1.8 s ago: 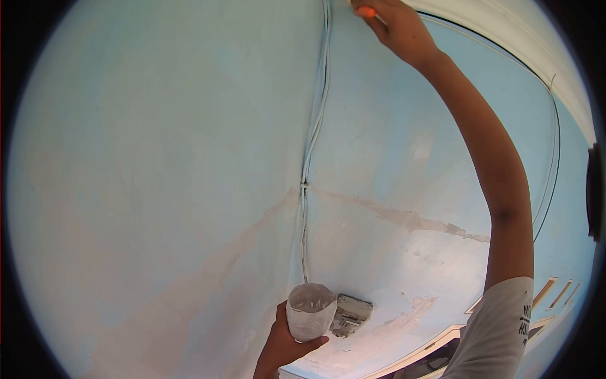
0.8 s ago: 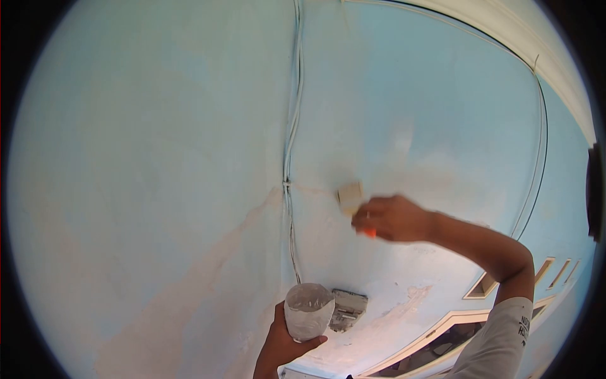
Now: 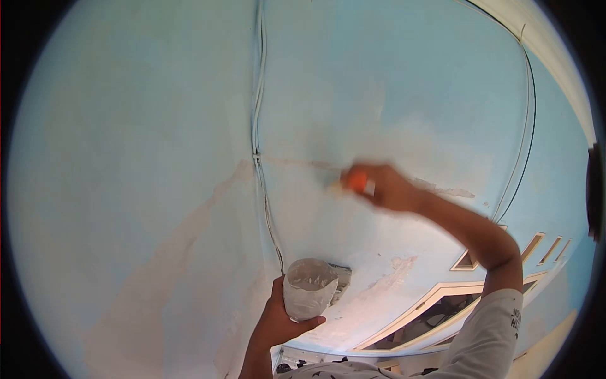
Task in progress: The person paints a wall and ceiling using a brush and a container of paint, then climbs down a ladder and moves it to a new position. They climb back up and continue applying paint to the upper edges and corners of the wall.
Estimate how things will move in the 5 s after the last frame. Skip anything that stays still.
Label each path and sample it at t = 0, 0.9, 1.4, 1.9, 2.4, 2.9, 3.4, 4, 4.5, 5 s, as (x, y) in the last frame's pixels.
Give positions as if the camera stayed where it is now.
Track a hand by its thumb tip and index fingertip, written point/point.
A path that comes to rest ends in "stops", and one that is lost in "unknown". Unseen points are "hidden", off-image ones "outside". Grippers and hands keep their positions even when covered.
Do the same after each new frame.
paintbrush with orange-tipped handle: (347, 184) (378, 245) (446, 298) (403, 326) (377, 319) (367, 312) (376, 305) (381, 297) (372, 291) (395, 181)
plastic paint cup: (310, 289) (315, 297) (348, 310) (354, 324) (350, 328) (348, 324) (346, 314) (350, 305) (346, 298) (327, 286)
left hand: (326, 319)/(293, 274) (329, 329)/(304, 283) (353, 340)/(343, 294) (354, 346)/(347, 297) (348, 349)/(345, 301) (347, 346)/(344, 299) (346, 338)/(338, 292) (351, 333)/(338, 287) (347, 328)/(334, 275) (333, 321)/(317, 269)
right hand: (357, 182)/(347, 174) (386, 248)/(384, 243) (484, 308)/(476, 297) (443, 351)/(439, 331) (379, 328)/(389, 317) (365, 318)/(374, 310) (372, 325)/(383, 309) (382, 321)/(392, 306) (379, 312)/(382, 295) (414, 198)/(417, 178)

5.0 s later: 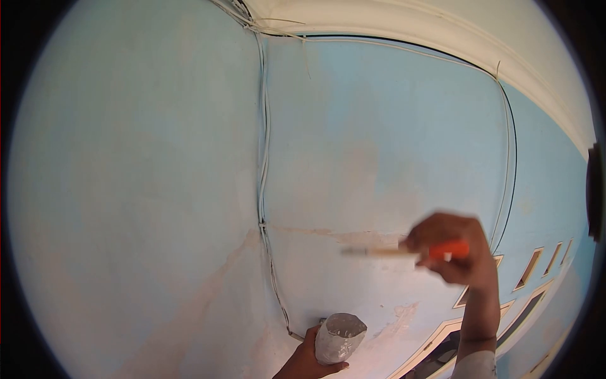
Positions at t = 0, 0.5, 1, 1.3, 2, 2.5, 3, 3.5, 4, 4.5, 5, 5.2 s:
paintbrush with orange-tipped handle: (398, 252) (327, 23) (378, 21) (288, 17) (292, 24) (389, 24) (346, 25) (374, 31) (371, 62) (350, 55) (338, 60) (339, 45)
plastic paint cup: (339, 338) (317, 334) (309, 332) (309, 334) (308, 329) (315, 328) (321, 328) (329, 330) (321, 333) (319, 333) (320, 327) (323, 326)
left hand: (348, 368)/(328, 324) (331, 361)/(307, 322) (320, 360)/(298, 322) (317, 360)/(293, 324) (320, 353)/(294, 317) (327, 353)/(305, 317) (335, 351)/(322, 319) (338, 356)/(317, 320) (330, 358)/(309, 323) (329, 356)/(305, 321) (329, 344)/(324, 321) (332, 346)/(324, 320)
right hand: (413, 262)/(415, 248) (331, 16)/(333, 13) (364, 10)/(371, 10) (285, 7)/(287, 3) (297, 21)/(301, 18) (386, 16)/(390, 16) (353, 12)/(354, 13) (370, 24)/(375, 23) (378, 57)/(375, 51) (354, 65)/(352, 58) (337, 49)/(341, 44) (339, 46)/(339, 38)

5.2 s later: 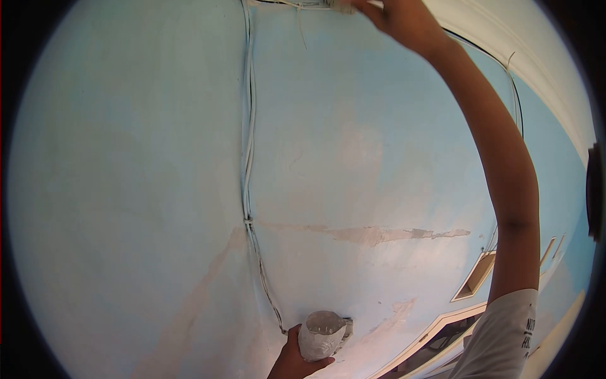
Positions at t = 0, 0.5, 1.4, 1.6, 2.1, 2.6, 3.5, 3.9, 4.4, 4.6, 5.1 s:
paintbrush with orange-tipped handle: (346, 6) (349, 126) (382, 43) (345, 192) (414, 30) (404, 72) (430, 41) (402, 161) (419, 80) (398, 219) (446, 31)
plastic paint cup: (322, 335) (329, 338) (338, 345) (343, 347) (344, 346) (343, 343) (339, 343) (334, 339) (339, 342) (336, 346) (343, 357)
left hand: (332, 356)/(322, 328) (338, 363)/(315, 325) (349, 372)/(325, 331) (352, 374)/(330, 332) (354, 373)/(333, 331) (353, 371)/(333, 329) (346, 371)/(328, 327) (342, 367)/(322, 324) (346, 370)/(327, 327) (345, 373)/(327, 331) outside/(332, 340)
right hand: (346, 6)/outside (362, 113)/(359, 106) (387, 71)/(385, 60) (358, 204)/(347, 193) (420, 48)/(416, 35) (415, 73)/(411, 65) (431, 53)/(433, 44) (407, 152)/(406, 143) (421, 104)/(420, 93) (400, 243)/(402, 235) (452, 47)/(450, 36)

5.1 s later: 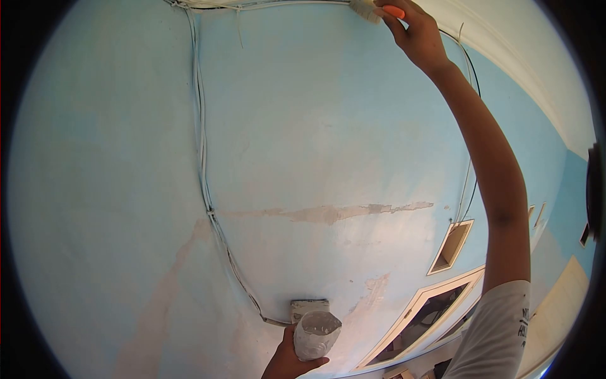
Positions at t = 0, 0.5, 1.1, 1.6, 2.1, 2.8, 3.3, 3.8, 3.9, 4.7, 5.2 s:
paintbrush with orange-tipped handle: (375, 9) (350, 148) (355, 162) (391, 301) (403, 335) (359, 336) (358, 334) (351, 329) (348, 329) (343, 323) (341, 324)
plastic paint cup: (315, 335) (318, 337) (314, 338) (315, 334) (338, 343) (341, 346) (339, 343) (331, 336) (330, 335) (322, 337) (321, 341)
left hand: (329, 362)/(302, 319) (330, 364)/(305, 322) (328, 363)/(300, 322) (333, 359)/(303, 321) (347, 363)/(323, 323) (349, 367)/(327, 326) (349, 364)/(324, 323) (340, 362)/(322, 318) (339, 361)/(319, 317) (335, 358)/(309, 316) (329, 358)/(307, 319)
right hand: (383, 23)/(380, 14) (360, 152)/(356, 139) (363, 180)/(360, 171) (410, 290)/(403, 291) (465, 336)/(447, 321) (365, 346)/(363, 333) (364, 343)/(365, 329) (358, 347)/(360, 338) (358, 350)/(361, 341) (363, 305)/(362, 299) (359, 295)/(352, 298)

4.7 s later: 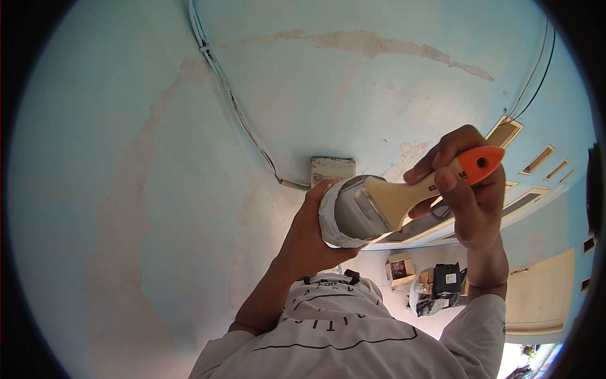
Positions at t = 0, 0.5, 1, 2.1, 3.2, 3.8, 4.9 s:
paintbrush with orange-tipped handle: (402, 197) (384, 197) (382, 200) (437, 206) (475, 173) hidden hidden
plastic paint cup: (352, 212) (349, 217) (353, 221) (374, 215) (362, 200) (361, 190) (345, 187)
left hand: (365, 245)/(337, 178) (357, 244)/(334, 183) (362, 249)/(340, 189) (382, 255)/(361, 187) (377, 239)/(349, 169) (373, 233)/(345, 166) (361, 230)/(334, 161)
right hand: (442, 170)/(435, 160) (416, 155)/(404, 158) (407, 159)/(404, 169) (449, 270)/(474, 234) (502, 183)/(504, 163) unknown

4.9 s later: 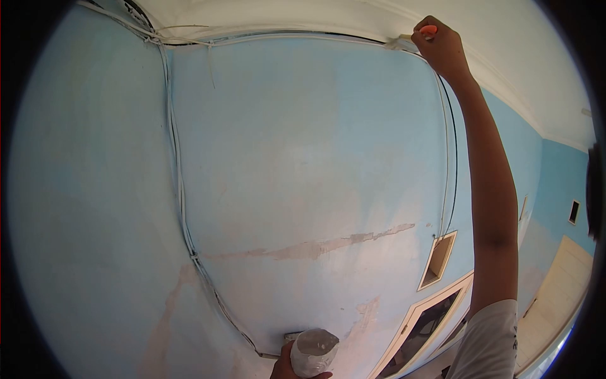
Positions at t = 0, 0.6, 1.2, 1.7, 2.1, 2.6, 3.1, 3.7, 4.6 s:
paintbrush with orange-tipped handle: (409, 41) (431, 66) (361, 60) (373, 59) (346, 127) (356, 234) (371, 49) (399, 63) (420, 55)
plastic paint cup: (313, 352) (311, 354) (320, 352) (319, 348) (327, 354) (323, 352) (324, 347) (339, 346) (334, 345)
left hand: (333, 376)/(302, 338) (330, 377)/(298, 339) (337, 376)/(307, 337) (339, 372)/(308, 335) (346, 376)/(314, 339) (340, 374)/(311, 339) (343, 369)/(311, 334) (357, 367)/(326, 333) (354, 366)/(322, 334)
right hand: (411, 28)/(414, 28) (442, 54)/(442, 57) (386, 39)/(385, 45) (372, 60)/(375, 61) (354, 119)/(350, 117) (367, 244)/(362, 238) (381, 63)/(378, 58) (408, 67)/(406, 62) (425, 58)/(424, 53)

